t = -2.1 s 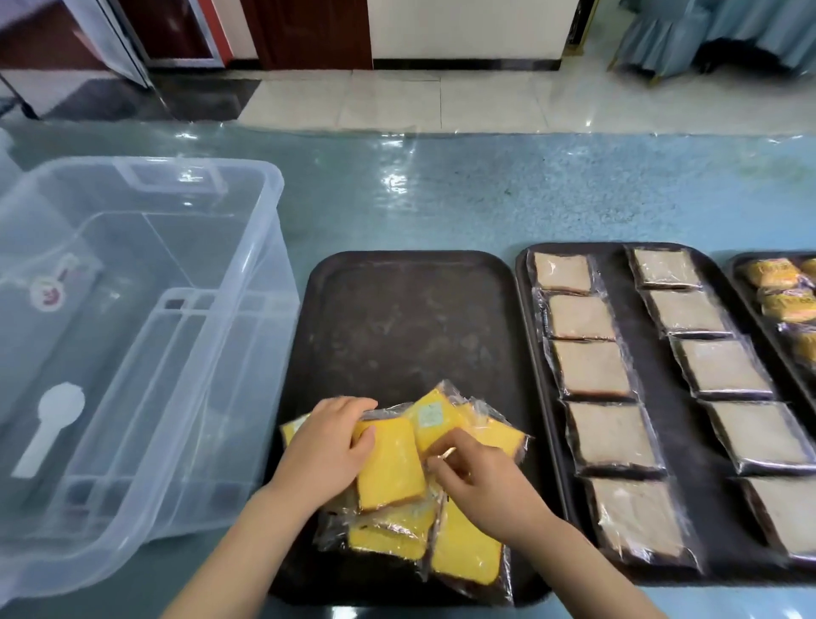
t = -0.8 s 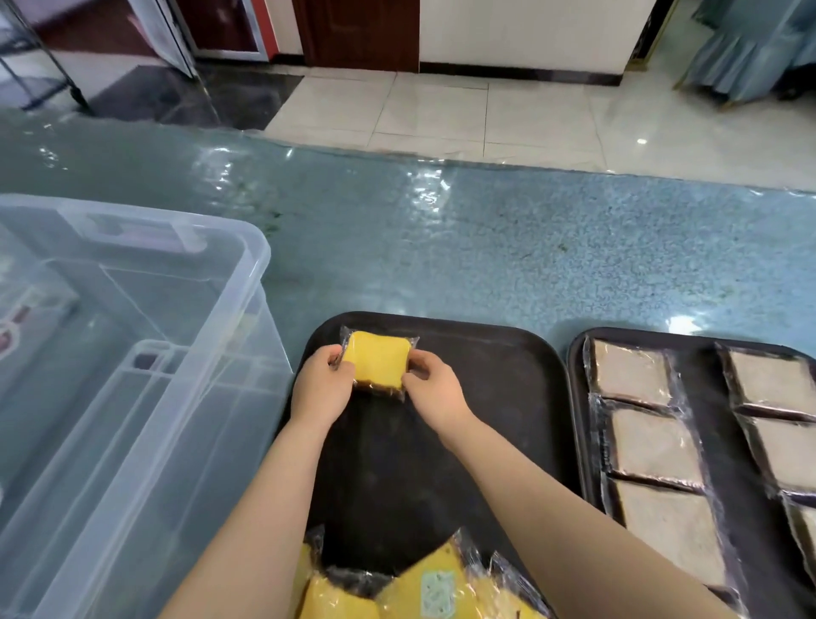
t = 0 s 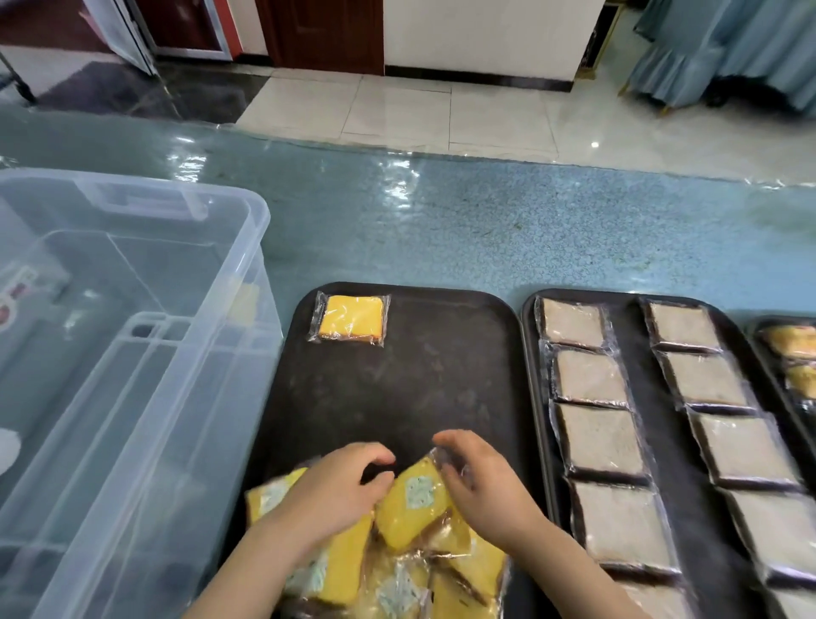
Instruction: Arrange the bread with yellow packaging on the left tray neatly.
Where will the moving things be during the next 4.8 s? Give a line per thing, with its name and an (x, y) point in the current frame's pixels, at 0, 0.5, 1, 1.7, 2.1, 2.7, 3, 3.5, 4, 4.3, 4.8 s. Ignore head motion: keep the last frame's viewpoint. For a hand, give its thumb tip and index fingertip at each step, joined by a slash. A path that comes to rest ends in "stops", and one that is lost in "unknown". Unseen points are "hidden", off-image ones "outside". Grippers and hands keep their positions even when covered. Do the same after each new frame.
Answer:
wrapped yellow bread slice: (413, 503) (424, 505) (460, 474) (454, 335) (458, 323) stops
wrapped yellow bread slice: hidden hidden (429, 520) (429, 520) (429, 520) (429, 512) (432, 509) (432, 459) (355, 379) (343, 372) (335, 373)
left hand: (394, 466)/(399, 447) (402, 555)/(421, 490) (444, 477)/(442, 453) (431, 332)/(425, 314) (437, 332)/(423, 307) (427, 496)/(425, 458) (425, 560)/(419, 461) (419, 494)/(417, 422) (331, 399)/(332, 365) (311, 389)/(333, 360) (329, 414)/(328, 365)
right hand: (442, 460)/(429, 437) (445, 539)/(440, 490) (498, 445)/(500, 453) (486, 339)/(480, 332) (483, 345)/(487, 319) (479, 498)/(481, 458) (458, 544)/(483, 475) (459, 486)/(464, 443) (374, 387)/(383, 362) (362, 396)/(365, 363) (411, 425)/(408, 380)

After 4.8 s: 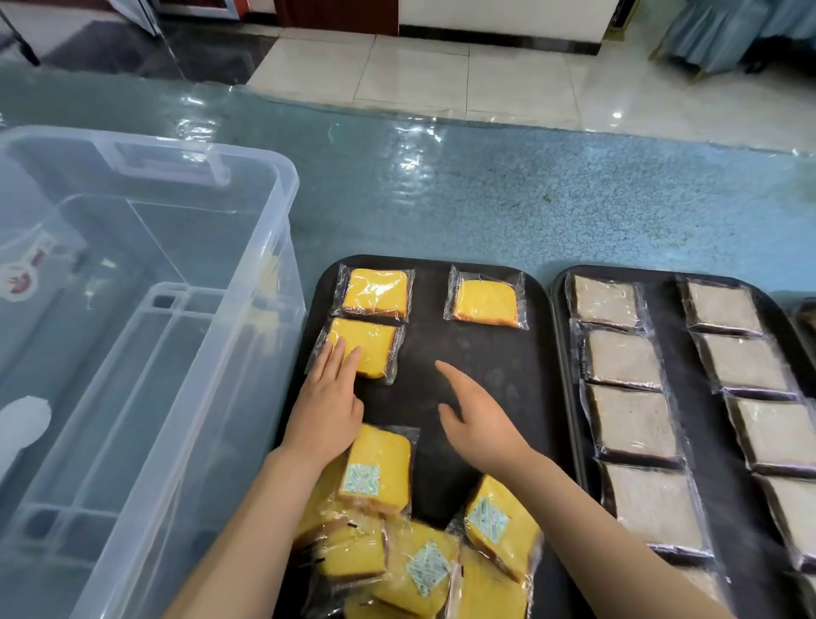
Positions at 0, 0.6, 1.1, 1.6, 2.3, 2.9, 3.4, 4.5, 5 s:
wrapped yellow bread slice: (501, 525) (498, 514) (503, 529) (508, 465) (487, 360) stops
wrapped yellow bread slice: (376, 467) (376, 467) (376, 467) (376, 467) (376, 467) (376, 467) (380, 471) (473, 476) (487, 460)
left hand: (355, 388)/(354, 339) (479, 539)/(478, 481) (483, 579)/(508, 517) (480, 464)/(488, 461) (466, 364)/(454, 341) (445, 381)/(433, 343) (348, 461)/(348, 428) (410, 496)/(421, 443) (448, 485)/(449, 436)
right hand: (441, 401)/(438, 356) (517, 525)/(528, 476) (528, 538)/(540, 507) (586, 481)/(580, 454) (520, 377)/(519, 356) (517, 416)/(528, 379) (420, 518)/(425, 472) (508, 487)/(490, 499) (512, 488)/(535, 444)

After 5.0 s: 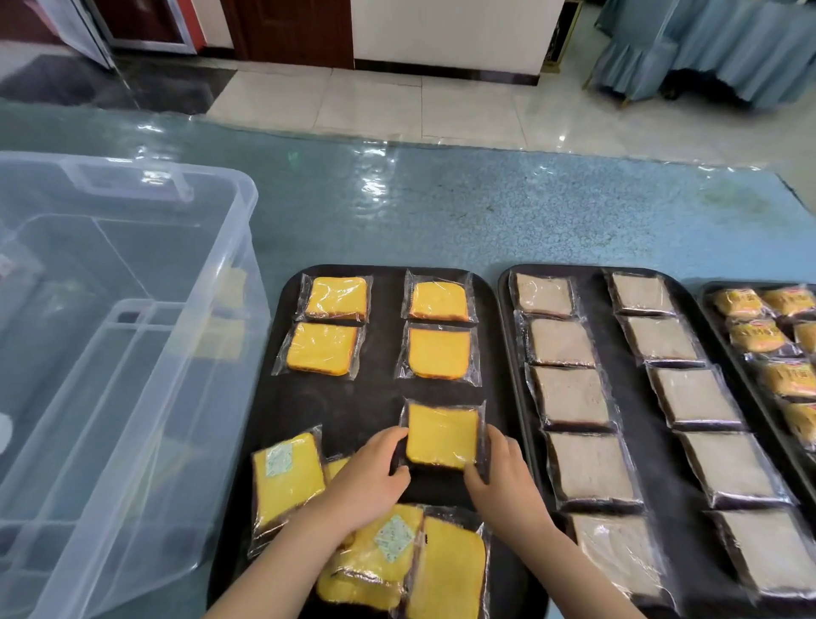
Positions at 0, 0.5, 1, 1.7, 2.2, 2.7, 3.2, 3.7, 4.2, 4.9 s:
wrapped yellow bread slice: (442, 435) (444, 417) stops
wrapped yellow bread slice: (288, 476) (288, 476) (293, 470) (314, 493) (323, 438) (310, 414) stops
wrapped yellow bread slice: (447, 570) (447, 570) (447, 570) (447, 570) (447, 570) (447, 570) (447, 570) (447, 566) (438, 600) (466, 519)
wrapped yellow bread slice: (339, 477) (339, 477) (339, 477) (339, 477) (339, 477) (339, 477) (322, 508) (310, 499) (270, 542) (285, 532)
wrapped yellow bread slice: (381, 541) (381, 541) (381, 541) (381, 541) (381, 541) (381, 541) (381, 541) (384, 544) (351, 582) outside
left hand: (408, 460)/(409, 419) (408, 442)/(410, 403) (320, 490)/(316, 452) (275, 511)/(299, 497) (276, 435)/(270, 414) (300, 440)/(285, 403) (302, 502)/(313, 472) (395, 514)/(401, 488) (366, 538)/(365, 522) (406, 543)/(410, 489)
right hand: (466, 457)/(484, 418) (478, 438)/(501, 404) (389, 495)/(377, 452) (347, 519)/(341, 474) (355, 445)/(360, 450) (353, 425)/(345, 424) (393, 508)/(394, 469) (441, 537)/(448, 501) (435, 559)/(446, 547) (509, 516)/(510, 527)

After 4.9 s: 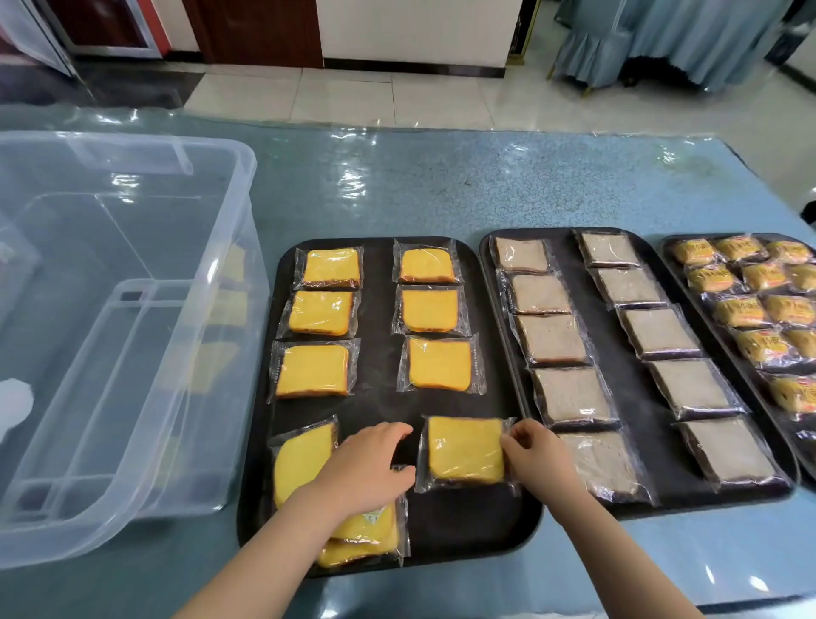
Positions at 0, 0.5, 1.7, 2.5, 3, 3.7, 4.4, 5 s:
wrapped yellow bread slice: (465, 449) (446, 422) (448, 421) (448, 421) (448, 421) (448, 421) (457, 418) (448, 415)
wrapped yellow bread slice: (303, 462) (303, 462) (307, 465) (445, 463) (465, 519) (461, 504) stops
wrapped yellow bread slice: (366, 521) (366, 521) (366, 521) (366, 521) (366, 521) (366, 521) (366, 521) (367, 496)
left hand: (415, 461)/(414, 420) (427, 451)/(420, 403) (299, 499)/(302, 456) (400, 496)/(406, 452) (435, 561)/(443, 499) (439, 556)/(439, 497) (450, 474)/(445, 426) (378, 450)/(377, 415)
right hand: (503, 435)/(505, 444) (483, 421)/(482, 416) (328, 475)/(336, 444) (480, 460)/(470, 436) (490, 490)/(468, 477) (483, 527)/(478, 501) (476, 464)/(481, 418) (427, 392)/(434, 356)

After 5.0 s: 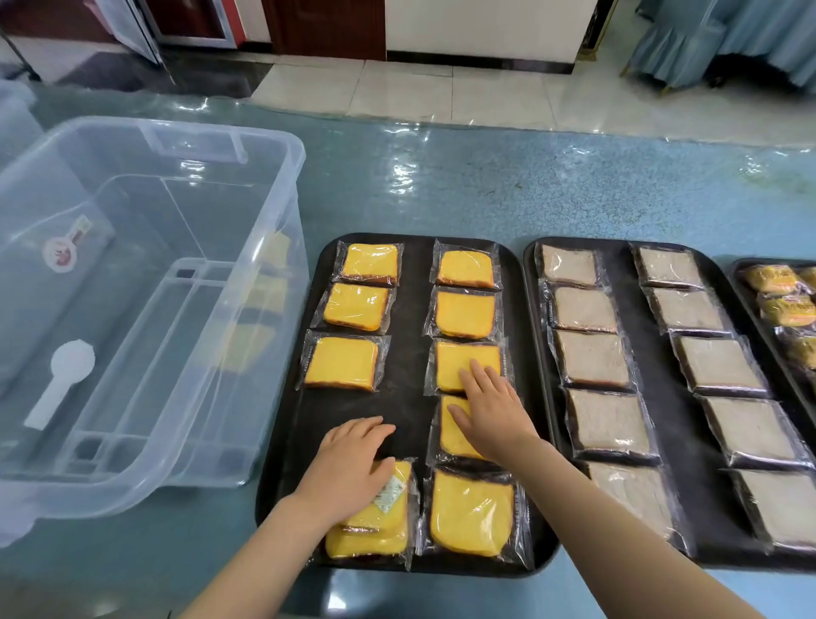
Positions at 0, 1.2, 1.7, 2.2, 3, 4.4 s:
wrapped yellow bread slice: (376, 498) (358, 479) (336, 435) (325, 414) stops
wrapped yellow bread slice: (367, 536) (367, 536) (367, 536) (367, 536) (358, 512) (328, 503)
left hand: (394, 451)/(397, 415) (337, 464)/(339, 445) (302, 481)/(320, 451) (316, 468)/(314, 430) (346, 495)/(354, 472) (317, 552)/(319, 485)
right hand: (450, 399)/(461, 363) (382, 458)/(379, 432) (373, 476)/(362, 459) (346, 477)/(343, 437) (382, 502)/(384, 456) (358, 536)/(351, 496)

